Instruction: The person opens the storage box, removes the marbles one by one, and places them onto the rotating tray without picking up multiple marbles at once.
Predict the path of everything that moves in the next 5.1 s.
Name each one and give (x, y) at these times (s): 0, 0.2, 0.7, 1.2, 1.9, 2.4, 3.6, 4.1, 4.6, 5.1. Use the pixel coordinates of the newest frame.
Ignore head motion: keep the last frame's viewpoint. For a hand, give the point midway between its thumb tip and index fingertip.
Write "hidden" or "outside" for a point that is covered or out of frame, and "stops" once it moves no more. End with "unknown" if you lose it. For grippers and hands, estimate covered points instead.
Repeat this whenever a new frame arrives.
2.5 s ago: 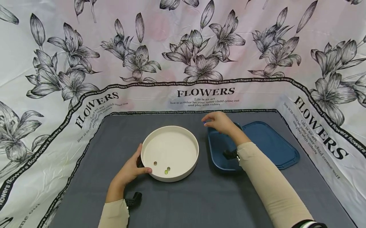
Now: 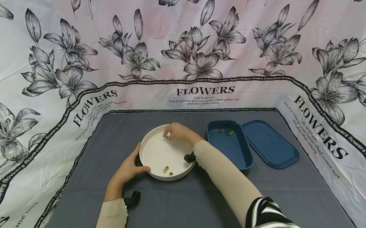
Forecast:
blue glass marble: (166, 137) (167, 164) stops
red glass marble: (220, 131) (220, 131) (220, 131) (220, 131) (220, 131) (220, 132) (215, 125) (210, 124) (202, 124) (192, 126)
right hand: (169, 138) (170, 137) (184, 125) (211, 122) (223, 130) (222, 131) (217, 125) (212, 124) (204, 124) (195, 126)

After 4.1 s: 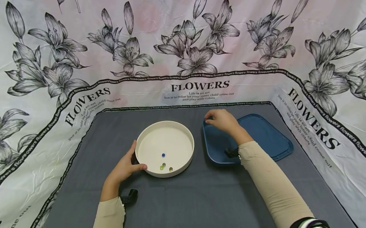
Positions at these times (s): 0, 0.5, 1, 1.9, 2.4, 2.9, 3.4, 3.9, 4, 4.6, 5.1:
red glass marble: (205, 120) (197, 120) (186, 122) (170, 124) (161, 127) (156, 133) (158, 168) stops
right hand: (208, 120) (200, 120) (190, 122) (175, 124) (167, 127) (163, 133) (175, 125) (197, 117) (202, 115) (220, 117) (227, 120)

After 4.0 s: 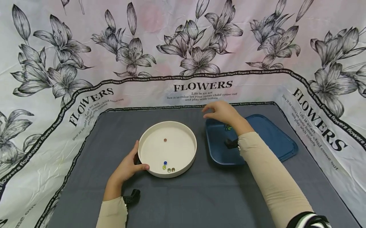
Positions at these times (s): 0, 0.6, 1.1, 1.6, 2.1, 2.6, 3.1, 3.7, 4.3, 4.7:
green glass marble: hidden hidden hidden hidden hidden hidden (227, 123) (219, 118) (196, 124) (182, 128)
right hand: (204, 115) (223, 117) (230, 121) (230, 127) (228, 129) (228, 130) (230, 122) (221, 117) (201, 123) (188, 128)

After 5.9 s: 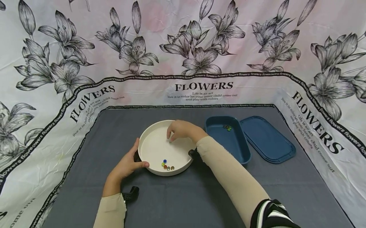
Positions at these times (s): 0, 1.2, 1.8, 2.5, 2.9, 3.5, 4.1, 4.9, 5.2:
green glass marble: (170, 141) (184, 158) (184, 158) (184, 158) (184, 158) hidden hidden hidden hidden
orange glass marble: hidden hidden hidden hidden (226, 124) (225, 113) (210, 118) (188, 123) (183, 125)
right hand: (173, 139) (221, 117) (227, 123) (227, 128) (227, 123) (225, 113) (210, 116) (190, 123) (185, 125)

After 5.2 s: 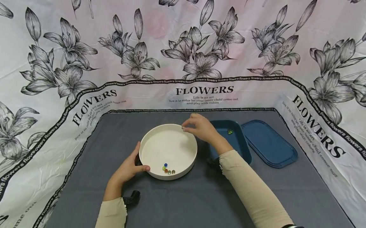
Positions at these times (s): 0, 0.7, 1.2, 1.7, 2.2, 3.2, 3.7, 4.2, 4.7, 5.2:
orange glass marble: (183, 128) (174, 137) (172, 143) (175, 171) stops
yellow glass marble: (230, 132) (230, 132) (230, 132) (230, 132) (230, 132) (230, 133) (230, 133) (229, 131) (220, 121) (198, 117)
right hand: (186, 129) (177, 138) (174, 143) (183, 133) (210, 121) (232, 131) (232, 133) (230, 129) (221, 121) (201, 118)

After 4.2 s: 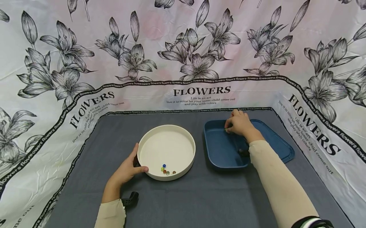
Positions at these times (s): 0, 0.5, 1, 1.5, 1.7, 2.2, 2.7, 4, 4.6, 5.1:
yellow glass marble: (226, 130) (217, 121) (195, 117) (176, 119) (170, 122) (160, 126) (157, 131) (158, 151) stops
right hand: (228, 129) (219, 122) (198, 118) (180, 120) (175, 122) (165, 127) (162, 132) (178, 124) (213, 116) (226, 119)

